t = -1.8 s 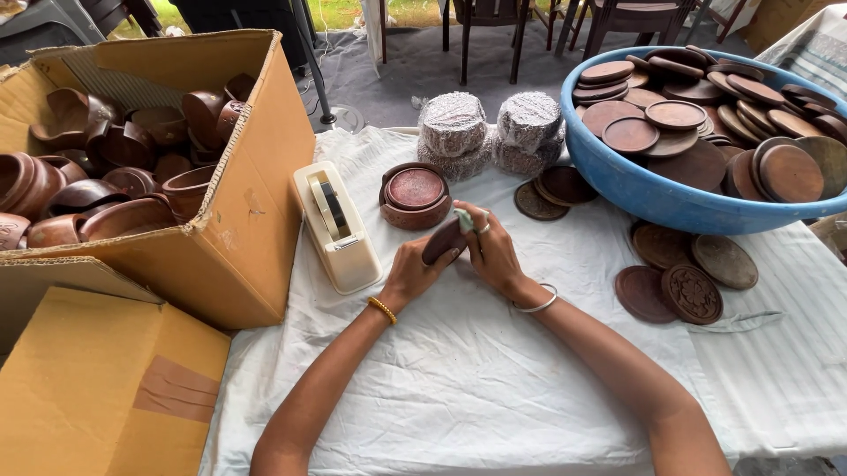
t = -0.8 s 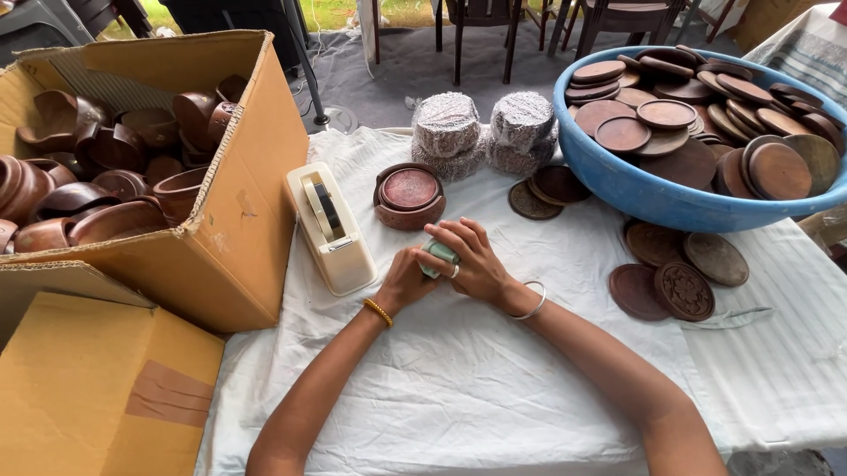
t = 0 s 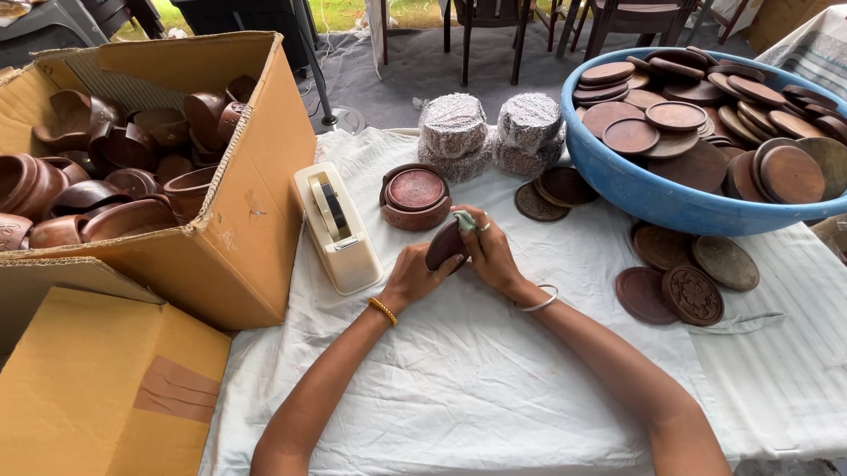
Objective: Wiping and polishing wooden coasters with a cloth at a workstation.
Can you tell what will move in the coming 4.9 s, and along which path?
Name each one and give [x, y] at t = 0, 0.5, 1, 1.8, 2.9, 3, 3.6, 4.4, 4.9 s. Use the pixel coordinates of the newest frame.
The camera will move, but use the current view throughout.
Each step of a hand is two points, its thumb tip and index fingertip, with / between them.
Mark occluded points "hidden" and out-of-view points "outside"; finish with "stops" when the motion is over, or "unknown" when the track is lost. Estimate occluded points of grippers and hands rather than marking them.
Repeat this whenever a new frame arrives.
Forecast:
small pale green cloth: [464, 221] [465, 220] [467, 221] [465, 233] [464, 222] [455, 234] [463, 239] [458, 234] [453, 241]
right hand: [462, 230]/[457, 208] [460, 232]/[459, 198] [467, 230]/[459, 208] [459, 242]/[453, 220] [465, 230]/[457, 203] [457, 241]/[433, 227] [464, 243]/[447, 225] [458, 241]/[447, 214] [456, 243]/[442, 219]

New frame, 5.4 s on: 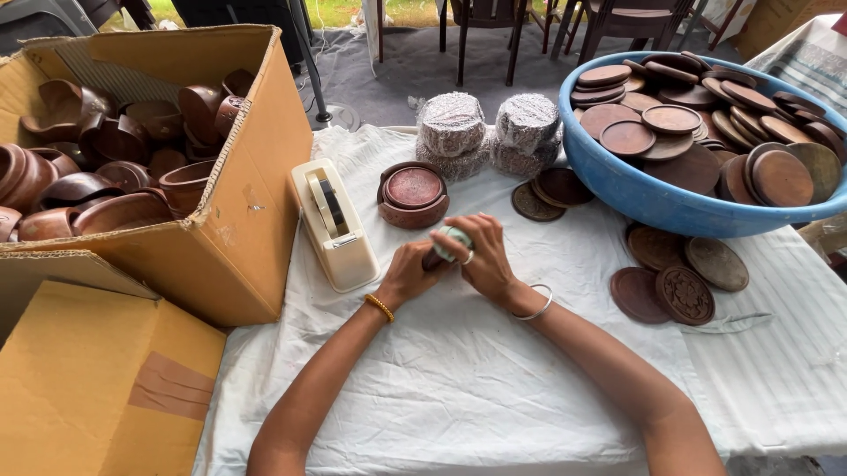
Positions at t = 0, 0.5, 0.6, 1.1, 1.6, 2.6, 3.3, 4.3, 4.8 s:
small pale green cloth: [451, 243] [463, 223] [459, 228] [461, 223] [462, 224] [454, 235] [470, 221] [444, 234] [456, 240]
right hand: [457, 242]/[434, 232] [469, 233]/[459, 205] [461, 238]/[445, 213] [466, 233]/[459, 204] [467, 236]/[458, 204] [450, 246]/[437, 225] [465, 230]/[460, 211] [453, 250]/[422, 239] [448, 250]/[438, 236]

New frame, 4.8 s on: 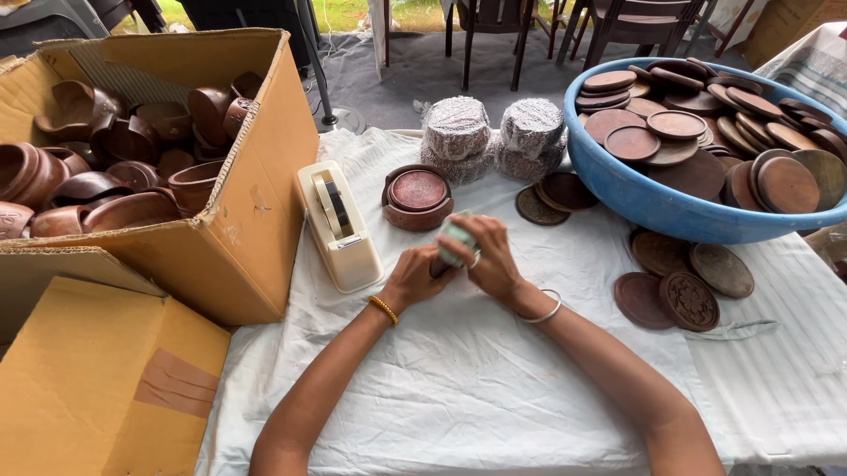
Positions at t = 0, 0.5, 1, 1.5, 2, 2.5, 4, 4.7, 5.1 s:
small pale green cloth: [457, 242] [465, 235] [458, 230] [440, 237] [434, 249] [444, 230] [432, 252] [439, 225] [436, 231]
left hand: [456, 272]/[448, 266] [459, 266]/[450, 261] [453, 253]/[441, 226] [446, 261]/[440, 219] [457, 283]/[440, 212] stops
right hand: [449, 252]/[439, 238] [468, 239]/[456, 218] [466, 238]/[452, 209] [444, 250]/[436, 220] [443, 260]/[432, 243] [452, 241]/[445, 221] [444, 264]/[427, 245] [445, 241]/[441, 233] [442, 254]/[428, 239]

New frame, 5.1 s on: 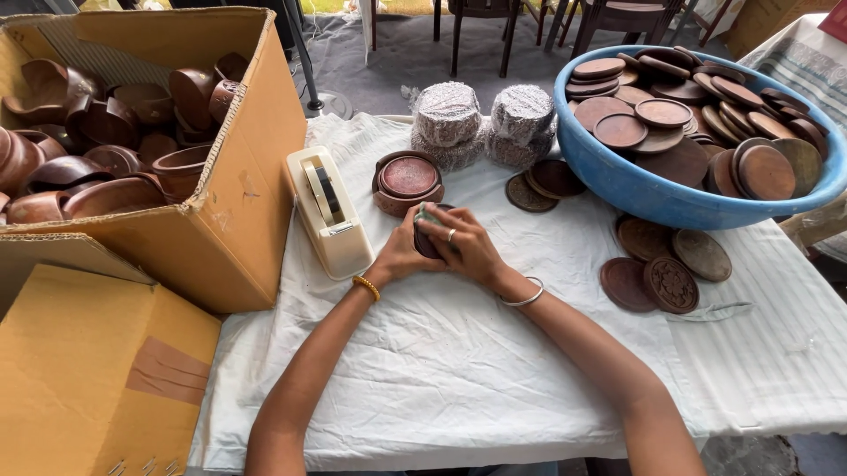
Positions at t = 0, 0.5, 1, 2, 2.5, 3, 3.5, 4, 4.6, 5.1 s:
small pale green cloth: [426, 216] [429, 232] [448, 218] [432, 239] [435, 242] [440, 252] [446, 250] [460, 241] [463, 231] [466, 229]
right hand: [432, 239]/[419, 223] [437, 249]/[418, 232] [461, 235]/[444, 220] [436, 253]/[420, 234] [443, 251]/[433, 244] [452, 260]/[441, 254] [454, 259]/[444, 253] [471, 250]/[461, 242] [472, 240]/[464, 235] [470, 241]/[463, 234]

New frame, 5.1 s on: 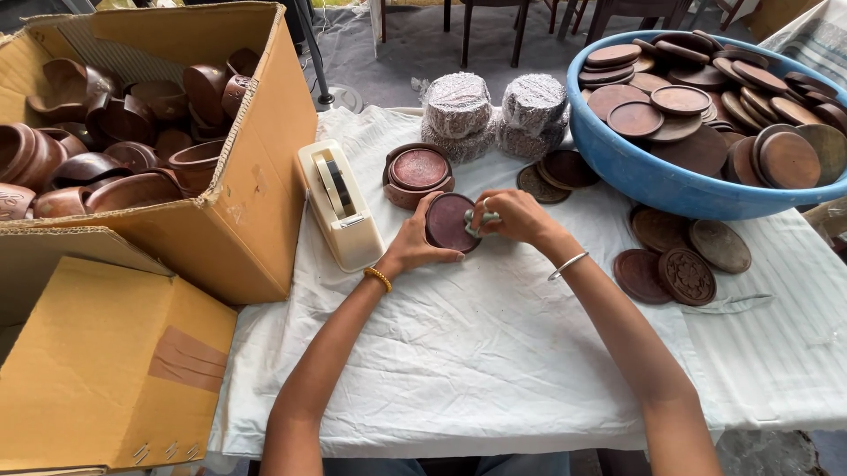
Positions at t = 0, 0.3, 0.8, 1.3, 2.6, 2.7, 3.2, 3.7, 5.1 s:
small pale green cloth: [476, 221] [466, 197] [477, 234] [449, 197] [458, 218] [471, 211] [466, 206] [446, 211] [473, 219]
right hand: [481, 233]/[474, 226] [472, 206]/[467, 201] [476, 238]/[467, 227] [456, 207]/[450, 202] [463, 228]/[458, 211] [470, 217]/[467, 192] [471, 219]/[463, 202] [451, 237]/[434, 215] [466, 226]/[466, 214]

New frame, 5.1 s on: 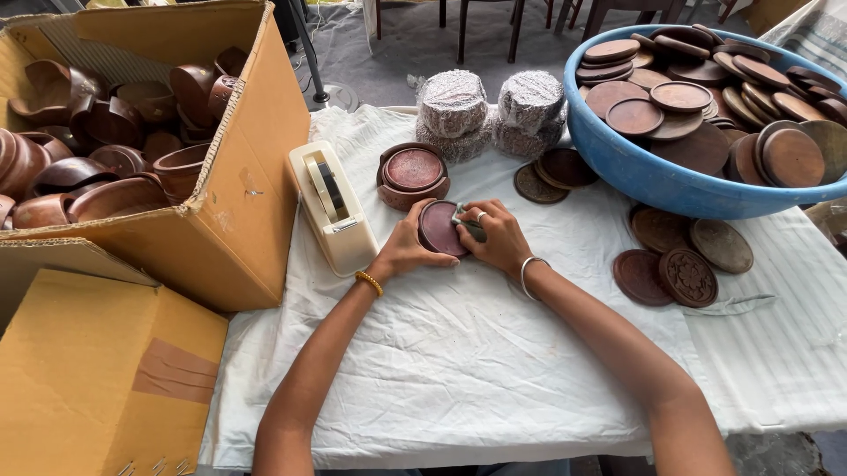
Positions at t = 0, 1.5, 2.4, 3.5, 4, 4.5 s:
small pale green cloth: [468, 222] [465, 238] [463, 241] [446, 219] [451, 209] [453, 211]
right hand: [461, 229]/[461, 217] [464, 248]/[460, 235] [466, 250]/[456, 247] [440, 252]/[418, 226] [441, 237]/[423, 212] [451, 238]/[442, 208]

